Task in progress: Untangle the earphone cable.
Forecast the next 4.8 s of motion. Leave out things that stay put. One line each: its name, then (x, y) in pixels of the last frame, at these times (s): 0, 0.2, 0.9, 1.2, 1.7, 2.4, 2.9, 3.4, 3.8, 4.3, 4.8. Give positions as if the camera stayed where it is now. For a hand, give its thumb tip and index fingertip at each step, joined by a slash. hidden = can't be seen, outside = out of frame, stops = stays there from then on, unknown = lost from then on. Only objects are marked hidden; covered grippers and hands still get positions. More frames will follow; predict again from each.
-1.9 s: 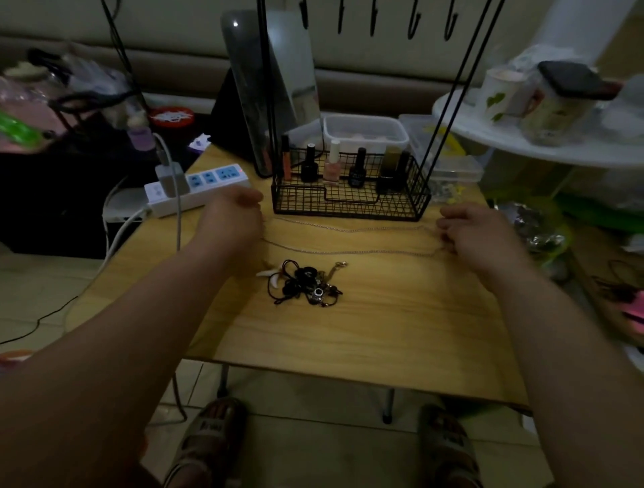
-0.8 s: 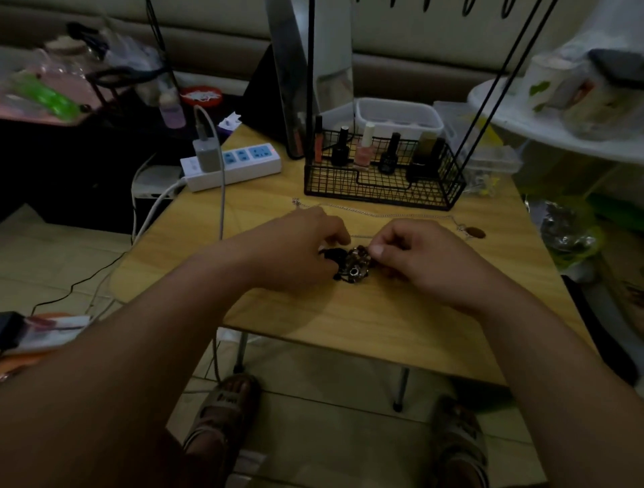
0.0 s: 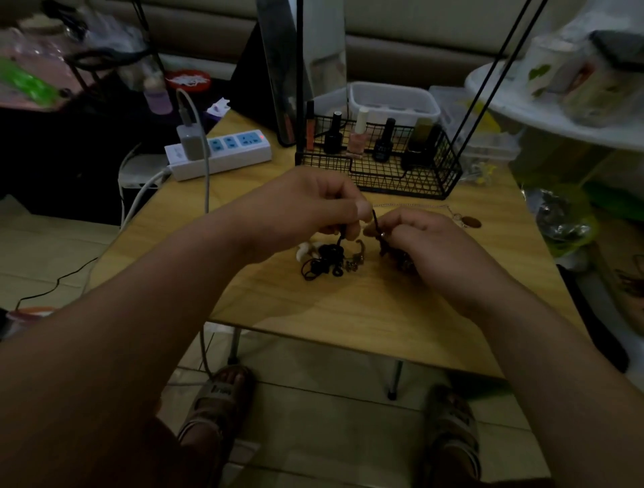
black cord necklace with metal pendant: (390, 248) (385, 236) (436, 235) (447, 260) (442, 253) (427, 267) (473, 231) (444, 231) (406, 223) (406, 228) (417, 231)
black cord necklace with white starfish pendant: (330, 258) (328, 260) (349, 244) (343, 245) (339, 241) (356, 252) (353, 269) stops
left hand: (362, 209)/(361, 218) (377, 207)/(382, 216) (332, 241)/(344, 240) (329, 216)/(330, 232) (353, 202)/(361, 207) (341, 247)/(363, 235) (350, 216)/(370, 204) (371, 182)/(379, 194) (320, 131)/(317, 150) (351, 146)/(368, 144) (388, 201)/(401, 179)
right hand: (386, 231)/(365, 231) (351, 241)/(345, 239) (468, 171)/(456, 185) (458, 192)/(456, 217) (445, 193)/(425, 207) (406, 213)/(396, 242) (508, 121)/(459, 149) (457, 143)/(403, 167) (442, 169)/(396, 218) (403, 208)/(385, 225) (404, 201)/(389, 214)

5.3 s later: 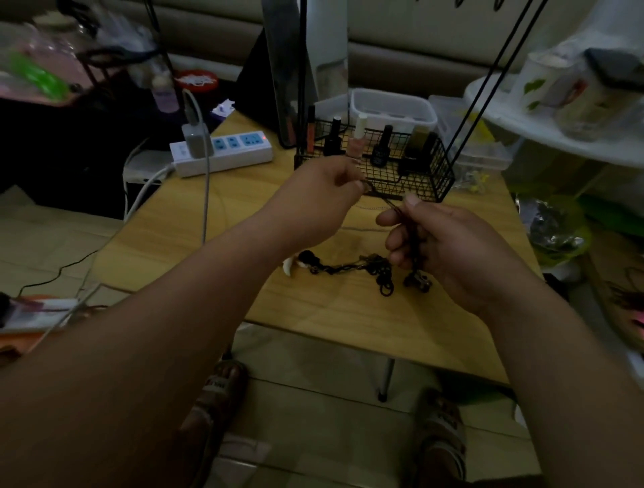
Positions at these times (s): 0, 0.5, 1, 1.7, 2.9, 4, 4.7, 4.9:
black cord necklace with metal pendant: (408, 229) (377, 245) (388, 239) (378, 228) (392, 200) (385, 217) (389, 219) (384, 223)
left hand: (359, 182)/(365, 187) (372, 213)/(385, 233) (385, 218)/(387, 239) (386, 190)/(400, 196) (377, 196)/(382, 197) (385, 205)/(381, 205) (374, 202)/(374, 213) (377, 206)/(374, 214)
right hand: (409, 199)/(381, 224) (369, 238)/(377, 230) (409, 196)/(382, 211) (429, 178)/(391, 197) (401, 197)/(391, 201) (395, 207)/(391, 214) (392, 209)/(388, 212) (388, 215)/(387, 212)

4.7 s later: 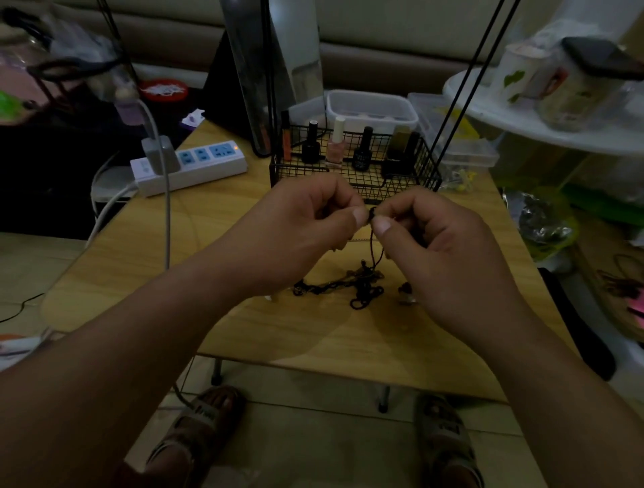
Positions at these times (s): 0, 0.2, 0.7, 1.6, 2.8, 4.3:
black cord necklace with metal pendant: (375, 233) (370, 238) (366, 239) (362, 245) (359, 259) (354, 255)
left hand: (358, 215)/(358, 227) (361, 219)/(359, 229) (362, 231)/(361, 235) (356, 239)/(353, 243) (355, 249)/(352, 253) (351, 240)/(351, 247)
right hand: (378, 222)/(374, 226) (374, 229)/(373, 226) (377, 228)/(372, 232) (370, 239)/(367, 237) (363, 252)/(367, 255) (363, 249)/(363, 252)

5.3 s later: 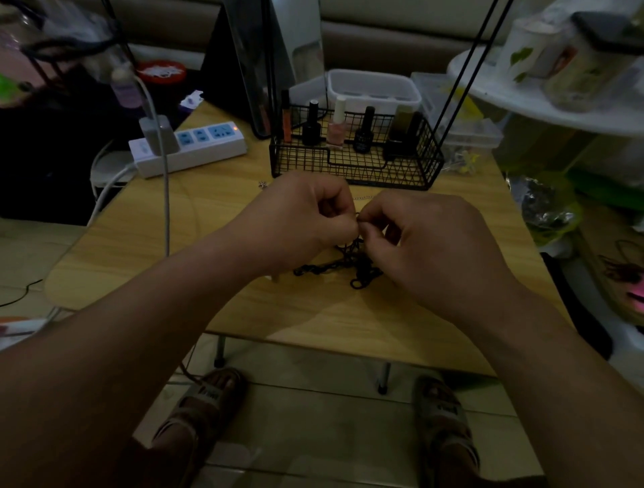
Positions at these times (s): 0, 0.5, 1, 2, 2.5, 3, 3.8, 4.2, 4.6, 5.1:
black cord necklace with metal pendant: (357, 233) (358, 229) (361, 225) (366, 223) (359, 223) (366, 217) (357, 226) (381, 216) (368, 230) (381, 223)
left hand: (352, 225)/(348, 229) (354, 214)/(356, 220) (347, 213)/(350, 219) (348, 207)/(353, 213) (349, 211)/(353, 212) (345, 205)/(347, 207) (347, 215)/(348, 217) (346, 220)/(342, 224) (342, 209)/(343, 215) (354, 198)/(360, 206)
right hand: (362, 226)/(361, 224) (367, 216)/(366, 218) (371, 212)/(369, 215) (380, 203)/(376, 208) (370, 209)/(366, 208) (379, 202)/(379, 208) (360, 220)/(362, 229) (399, 188)/(395, 195) (374, 220)/(372, 229) (416, 174)/(431, 198)

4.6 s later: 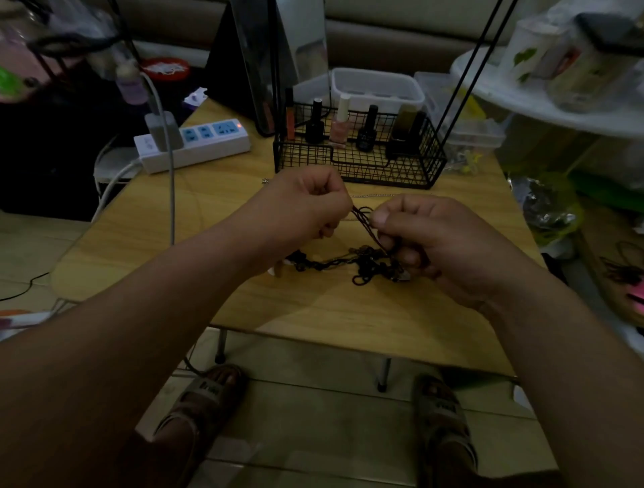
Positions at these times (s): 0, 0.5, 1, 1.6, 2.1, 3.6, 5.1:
black cord necklace with metal pendant: (370, 227) (384, 220) (402, 207) (404, 204) (408, 204) (381, 207) (372, 214)
left hand: (345, 206)/(346, 212) (357, 195)/(363, 204) (373, 214)/(372, 226) (370, 207)/(358, 236) (364, 219)/(379, 213) (358, 202)/(357, 210) (357, 182)/(357, 198)
right hand: (377, 217)/(375, 226) (418, 172)/(433, 195) (465, 171)/(463, 182) (489, 177)/(483, 173) (495, 150)/(455, 162) (417, 190)/(403, 196) (375, 214)/(365, 198)

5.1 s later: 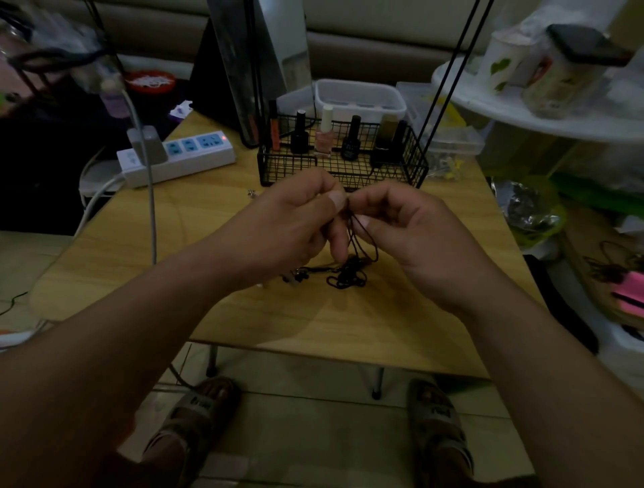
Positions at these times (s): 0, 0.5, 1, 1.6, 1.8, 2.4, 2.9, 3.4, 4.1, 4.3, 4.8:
black cord necklace with metal pendant: (354, 223) (362, 214) (358, 214) (361, 214) (366, 215) (364, 222) (355, 227) (354, 228) (355, 221) (354, 221) (357, 214)
left hand: (338, 193)/(339, 209) (343, 222)/(350, 208) (351, 221)/(347, 220) (348, 213)/(349, 217) (350, 212)/(352, 218) (349, 214)/(350, 203) (349, 222)/(348, 219) (346, 222)/(343, 223) (352, 222)/(348, 216) (352, 209)/(352, 211) (348, 194)/(349, 203)
right hand: (357, 223)/(347, 208) (371, 213)/(362, 222) (368, 214)/(359, 229) (370, 210)/(376, 203) (370, 211)/(366, 213) (372, 210)/(363, 225) (365, 213)/(360, 230) (363, 214)/(358, 228) (369, 207)/(359, 226) (375, 202)/(360, 222) (381, 180)/(378, 188)

